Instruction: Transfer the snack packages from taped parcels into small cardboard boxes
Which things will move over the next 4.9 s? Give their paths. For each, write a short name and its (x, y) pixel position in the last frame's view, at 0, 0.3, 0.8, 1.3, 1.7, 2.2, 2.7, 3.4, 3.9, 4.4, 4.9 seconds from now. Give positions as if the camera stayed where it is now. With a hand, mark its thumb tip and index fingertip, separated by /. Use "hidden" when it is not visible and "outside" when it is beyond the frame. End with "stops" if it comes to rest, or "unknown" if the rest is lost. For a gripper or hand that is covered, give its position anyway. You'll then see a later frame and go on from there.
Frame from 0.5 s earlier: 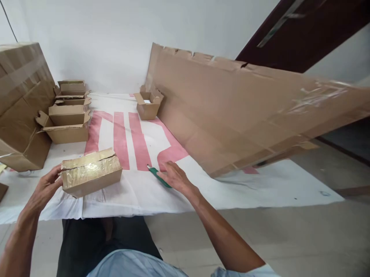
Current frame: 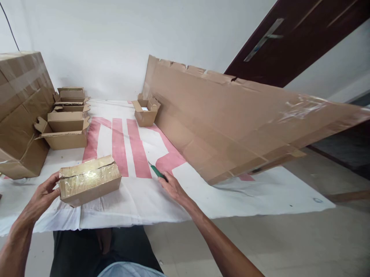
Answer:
small taped cardboard parcel with split seam: (90, 181) (90, 182) (91, 186) (93, 188) (92, 188) (92, 189) (92, 187) (92, 183) (93, 183) (95, 187) (94, 188)
green utility knife: (158, 172) (150, 176) (126, 174) (82, 171) (71, 174) (63, 177) (75, 172) (126, 155) (149, 178) (107, 167) (86, 172)
left hand: (66, 188)/(70, 174) (67, 189)/(71, 174) (69, 191)/(73, 178) (71, 196)/(75, 180) (71, 194)/(75, 181) (71, 193)/(76, 179) (71, 190)/(73, 177) (72, 191)/(72, 178) (72, 194)/(75, 177) (74, 196)/(78, 180) (72, 196)/(78, 179)
right hand: (157, 177)/(158, 181) (153, 171)/(148, 179) (127, 172)/(127, 176) (95, 170)/(93, 174) (86, 170)/(83, 176) (78, 171)/(83, 175) (86, 164)/(88, 168) (131, 151)/(133, 156) (152, 183)/(147, 175) (110, 169)/(103, 171) (93, 169)/(99, 173)

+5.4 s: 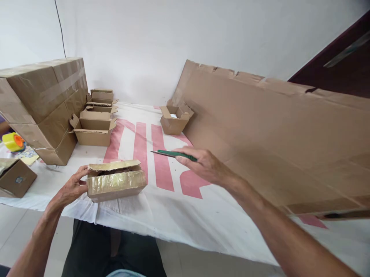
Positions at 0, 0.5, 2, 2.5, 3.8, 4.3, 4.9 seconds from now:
small taped cardboard parcel with split seam: (116, 181) (117, 183) (114, 186) (115, 184) (120, 180) (123, 194) (122, 186)
green utility knife: (175, 155) (179, 187) (202, 206) stops
red and clear snack bag: hidden (115, 178) (115, 178) (115, 179) (119, 178) (127, 163) (110, 141)
left hand: (96, 186)/(100, 172) (96, 196)/(95, 159) (103, 197)/(92, 164) (103, 195)/(91, 163) (104, 198)/(97, 166) (105, 188)/(100, 167) (91, 135)/(92, 135)
right hand: (174, 158)/(167, 158) (162, 185)/(160, 174) (137, 173)/(131, 171) (131, 171)/(129, 171) (134, 167)/(132, 170) (157, 150)/(156, 152) (133, 150)/(129, 146)

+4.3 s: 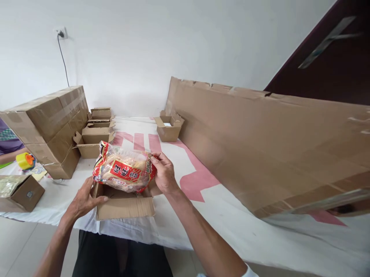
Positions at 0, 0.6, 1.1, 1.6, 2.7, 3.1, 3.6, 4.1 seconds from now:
red and clear snack bag: (124, 169) (108, 152) (109, 138) (111, 148) (107, 125) (85, 96) (92, 152) (97, 154)
left hand: (107, 195)/(102, 176) (92, 148)/(94, 149) (102, 154)/(101, 146) (106, 164)/(103, 154) (101, 149)/(97, 134) (86, 128)/(75, 108) (82, 155)/(82, 148) (94, 152)/(95, 145)
right hand: (149, 157)/(150, 159) (127, 157)/(125, 155) (117, 149)/(114, 145) (116, 157)/(119, 155) (117, 144)/(118, 138) (121, 138)/(122, 122) (162, 182)/(160, 178) (159, 190)/(156, 190)

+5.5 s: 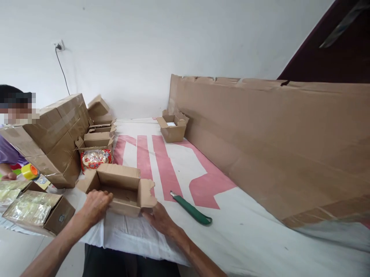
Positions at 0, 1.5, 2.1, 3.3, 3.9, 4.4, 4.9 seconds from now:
small taped cardboard parcel with split seam: (117, 192) (96, 157) (97, 153) (97, 148) (96, 149) (92, 155) (92, 155)
small taped cardboard parcel: (40, 212) (40, 212) (40, 212) (40, 212) (40, 212) (40, 212) (44, 223)
left hand: (103, 204)/(108, 203) (97, 168)/(95, 159) (99, 164)/(96, 154) (99, 158)/(97, 151) (97, 161)/(96, 149) (66, 184)/(66, 179) (41, 239)/(53, 198)
right hand: (144, 210)/(138, 201) (155, 205)/(147, 198) (155, 205)/(148, 199) (155, 204)/(148, 200) (154, 205)/(148, 201) (154, 210)/(150, 204) (154, 213)/(152, 206)

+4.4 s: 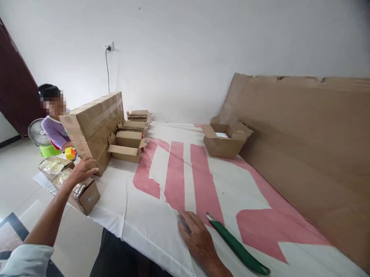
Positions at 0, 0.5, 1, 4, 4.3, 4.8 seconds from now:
green utility knife: (237, 245) (237, 245) (237, 245) (237, 245) (237, 245) (226, 220)
small taped cardboard parcel: (78, 191) (79, 193) (94, 196) (143, 197) (141, 196) (140, 196)
left hand: (98, 167)/(98, 163) (74, 205)/(86, 176) (95, 205)/(102, 180) (125, 189)/(126, 185) (123, 187)/(129, 182) (122, 187)/(128, 184)
right hand: (181, 221)/(177, 213) (180, 224)/(178, 216) (181, 223)/(178, 216) (164, 221)/(163, 203) (201, 222)/(198, 213) (228, 224)/(223, 218)

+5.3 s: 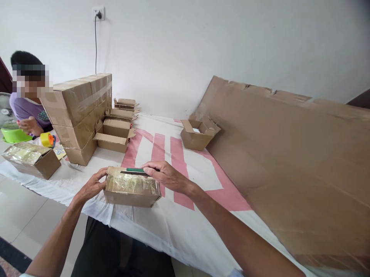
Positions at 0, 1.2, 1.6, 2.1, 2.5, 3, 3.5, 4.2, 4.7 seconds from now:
green utility knife: (136, 171) (118, 172) (136, 171) (153, 174) (157, 179) (169, 173) (162, 172) (154, 174) (192, 173)
left hand: (114, 181)/(117, 175) (112, 187)/(118, 175) (112, 185)/(117, 174) (113, 185)/(120, 176) (114, 188)/(123, 177) (118, 187)/(124, 175) (121, 188)/(125, 176) (117, 187)/(124, 177) (117, 186)/(122, 174)
right hand: (142, 169)/(143, 177) (122, 172)/(129, 176) (132, 171)/(140, 174) (149, 173)/(154, 176) (151, 175)/(155, 178) (161, 172)/(163, 177) (154, 170)/(156, 177) (151, 173)/(158, 177) (188, 172)/(190, 178)

